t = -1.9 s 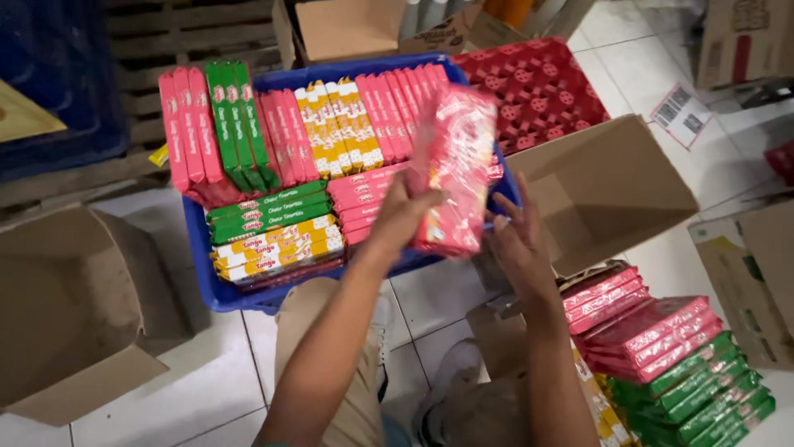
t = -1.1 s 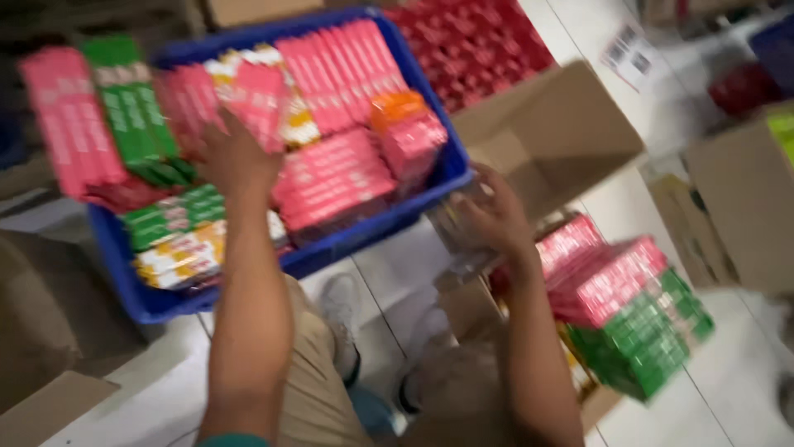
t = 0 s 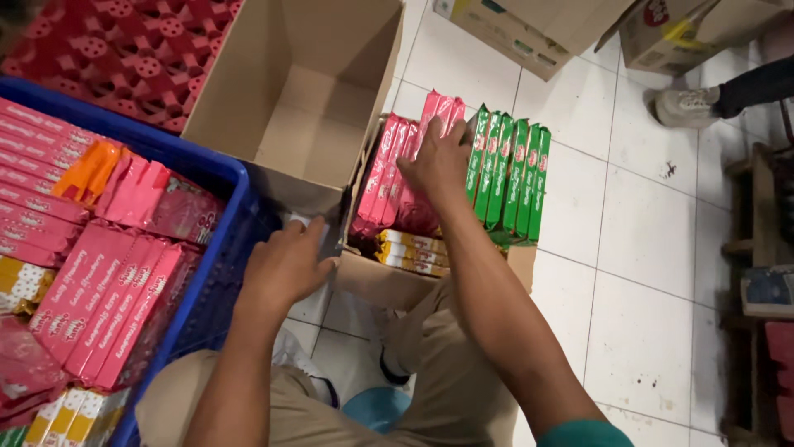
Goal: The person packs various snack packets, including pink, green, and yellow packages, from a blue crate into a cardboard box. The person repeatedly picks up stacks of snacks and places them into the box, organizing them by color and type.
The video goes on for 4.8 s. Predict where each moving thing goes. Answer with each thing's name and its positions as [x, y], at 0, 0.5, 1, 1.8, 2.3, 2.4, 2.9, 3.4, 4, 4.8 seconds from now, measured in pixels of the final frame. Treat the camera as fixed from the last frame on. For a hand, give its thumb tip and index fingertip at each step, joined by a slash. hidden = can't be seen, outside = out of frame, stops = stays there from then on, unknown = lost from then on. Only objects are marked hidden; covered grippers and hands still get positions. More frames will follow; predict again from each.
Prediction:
pink wafer pack bundle: [432, 151] [434, 166] [308, 169] outside outside outside hidden hidden hidden outside
green wafer pack bundle: [488, 168] [488, 168] [488, 168] [488, 168] [488, 168] [488, 168] [488, 168] [477, 171] [471, 164] [207, 180]
left hand: [332, 263]/[318, 221] [319, 267]/[303, 234] [256, 243]/[231, 200] [31, 262]/outside [18, 287]/outside [0, 289]/outside [291, 258]/[285, 225] [337, 285]/[336, 257] [339, 284]/[338, 253] [181, 208]/[177, 180]
right hand: [398, 160]/[438, 122] [403, 168]/[425, 114] [335, 155]/[337, 92] [163, 201]/[159, 166] [258, 174]/[258, 144] [293, 169]/[293, 139] [455, 159]/[475, 137] [453, 169]/[488, 150] [449, 167]/[476, 116] [203, 204]/[205, 140]

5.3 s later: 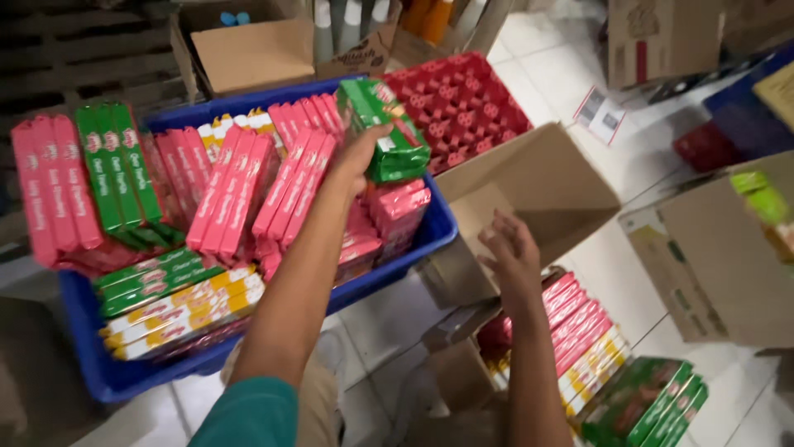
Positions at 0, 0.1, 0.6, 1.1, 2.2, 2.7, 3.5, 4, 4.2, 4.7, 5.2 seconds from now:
green wafer pack bundle: [382, 127] [375, 130] [366, 130] [379, 134] stops
green wafer pack bundle: [648, 404] [648, 404] [648, 404] [648, 404] [665, 385] [596, 295] [328, 160] [313, 155] [317, 172] stops
left hand: [410, 115]/[387, 117] [397, 116]/[377, 123] [373, 143]/[347, 127] [454, 326]/[465, 301] [489, 368]/[502, 350] [528, 308]/[521, 281] [337, 164]/[307, 139] [301, 143]/[261, 123] [314, 147]/[282, 115] [442, 334]/[455, 308] [470, 367]/[483, 336]
right hand: [485, 231]/[498, 211] [481, 228]/[495, 210] [482, 236]/[495, 221] [584, 300]/[601, 283] [674, 388]/[729, 392] [634, 323]/[663, 287] [448, 235]/[464, 206] [465, 229]/[476, 207] [486, 234]/[497, 214] [580, 301]/[584, 280] [529, 381]/[518, 348]

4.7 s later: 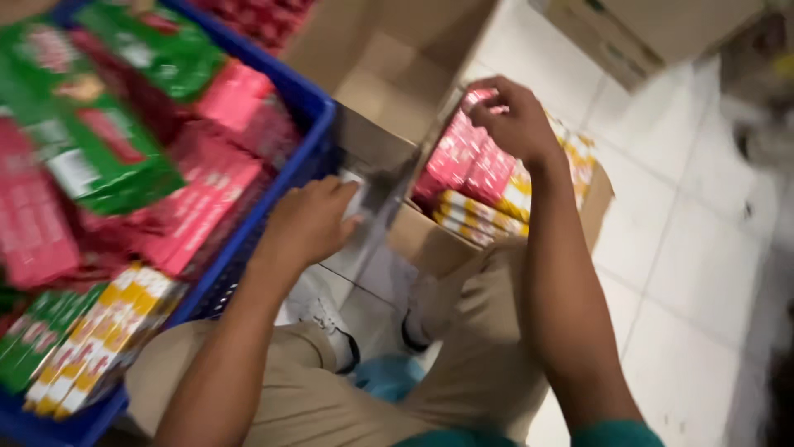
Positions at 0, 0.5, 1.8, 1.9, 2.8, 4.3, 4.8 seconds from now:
yellow and white wafer pack bundle: [480, 220] [467, 227] [484, 207] [499, 186] [362, 147] outside outside
left hand: [354, 225]/[356, 193] [400, 239]/[401, 202] [404, 253]/[409, 219] [412, 231]/[411, 207] [358, 223]/[345, 138] [7, 384]/outside [15, 409]/outside
right hand: [473, 111]/[469, 86] [473, 216]/[451, 192] [488, 232]/[491, 170] [500, 209]/[525, 132] [374, 105]/[416, 15] [25, 203]/[6, 186] outside

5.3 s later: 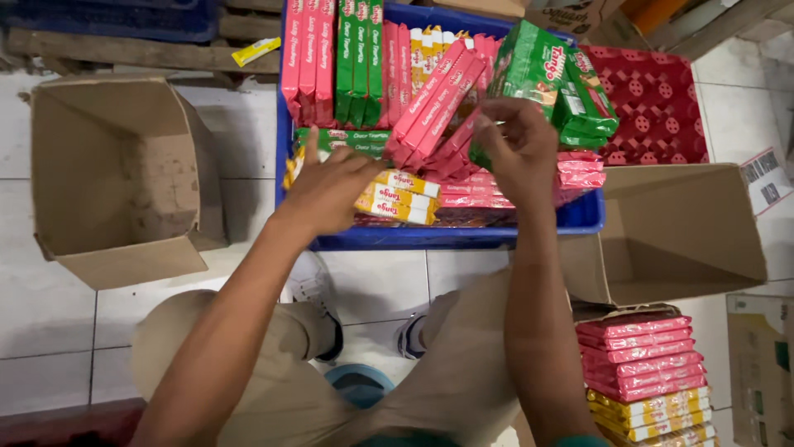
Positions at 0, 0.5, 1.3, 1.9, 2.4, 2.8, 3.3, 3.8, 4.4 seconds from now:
pink wafer pack bundle: [434, 106] [442, 97] [410, 43] stops
green wafer pack bundle: [525, 87] [525, 87] [525, 87] [525, 87] [529, 100] [526, 93] [507, 51] [451, 42] [441, 49]
left hand: [348, 211]/[383, 167] [316, 117]/[304, 89] [321, 56]/[285, 21] [335, 64]/[301, 30] [423, 130]/[418, 83] [402, 111]/[393, 69] [394, 117]/[389, 74] [402, 115]/[388, 75] [400, 110]/[386, 71]
right hand: [481, 119]/[487, 102] [409, 115]/[423, 91] [390, 48]/[400, 16] [411, 49]/[441, 8] [490, 101]/[549, 55] [521, 83]/[575, 63] [502, 37]/[559, 12] [431, 47]/[447, 4] [422, 37]/[436, 16]

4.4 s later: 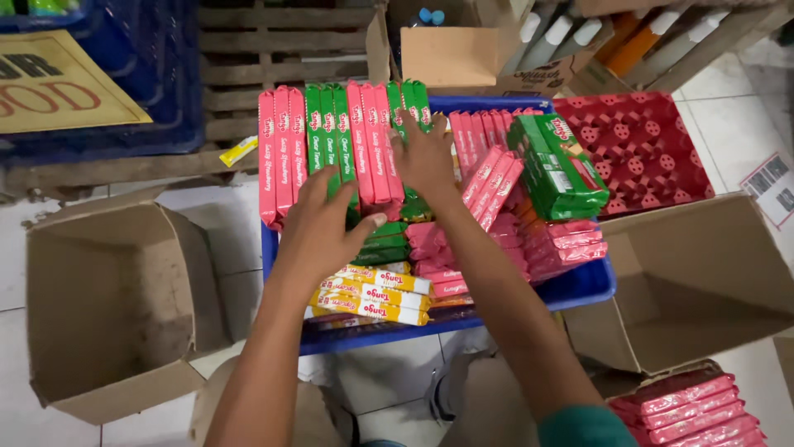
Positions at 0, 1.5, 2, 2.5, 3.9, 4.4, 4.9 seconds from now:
pink wafer pack bundle: [488, 192] [475, 153] [452, 143] stops
green wafer pack bundle: [557, 164] [557, 164] [557, 164] [557, 164] [559, 165] [541, 162] [547, 164]
yellow and white wafer pack bundle: [366, 296] [366, 296] [366, 296] [356, 289] [341, 231] [335, 241] [337, 241]
left hand: [375, 222]/[357, 184] [344, 256]/[335, 216] [362, 270]/[353, 226] [345, 303]/[366, 274] [349, 266]/[364, 208] [436, 282]/[450, 248] [435, 276]/[443, 246]
right hand: [391, 135]/[402, 112] [474, 167]/[490, 125] [443, 149]/[450, 124] [450, 181]/[454, 149] [519, 207]/[524, 191] [522, 168]/[556, 149] [543, 172]/[566, 137]

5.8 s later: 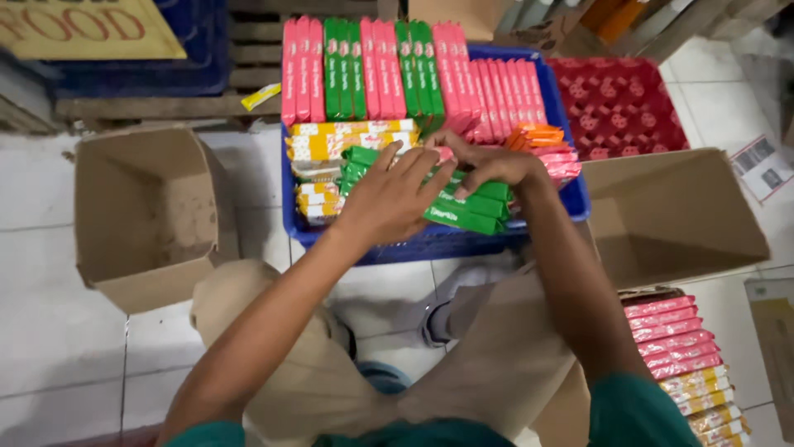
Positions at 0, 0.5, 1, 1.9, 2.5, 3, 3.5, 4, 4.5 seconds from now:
green wafer pack bundle: [426, 190] [362, 182] [359, 172] [350, 177] [363, 183] stops
pink wafer pack bundle: [660, 315] [660, 315] [660, 315] [660, 315] [660, 315] [660, 315] [634, 326] [646, 326] [673, 326]
left hand: [426, 217]/[453, 163] [372, 208]/[379, 154] [371, 199]/[378, 148] [387, 199]/[398, 147] [520, 272]/[536, 244] [520, 296]/[540, 288] [507, 293]/[515, 283] [531, 281]/[539, 263] [526, 278]/[532, 265]
right hand: [451, 195]/[420, 146] [454, 132]/[448, 106] [449, 135]/[448, 101] [481, 172]/[480, 137] [633, 273]/[646, 260] [642, 370]/[669, 369] [627, 332]/[630, 336] [664, 348]/[664, 352] [767, 344]/[751, 335]

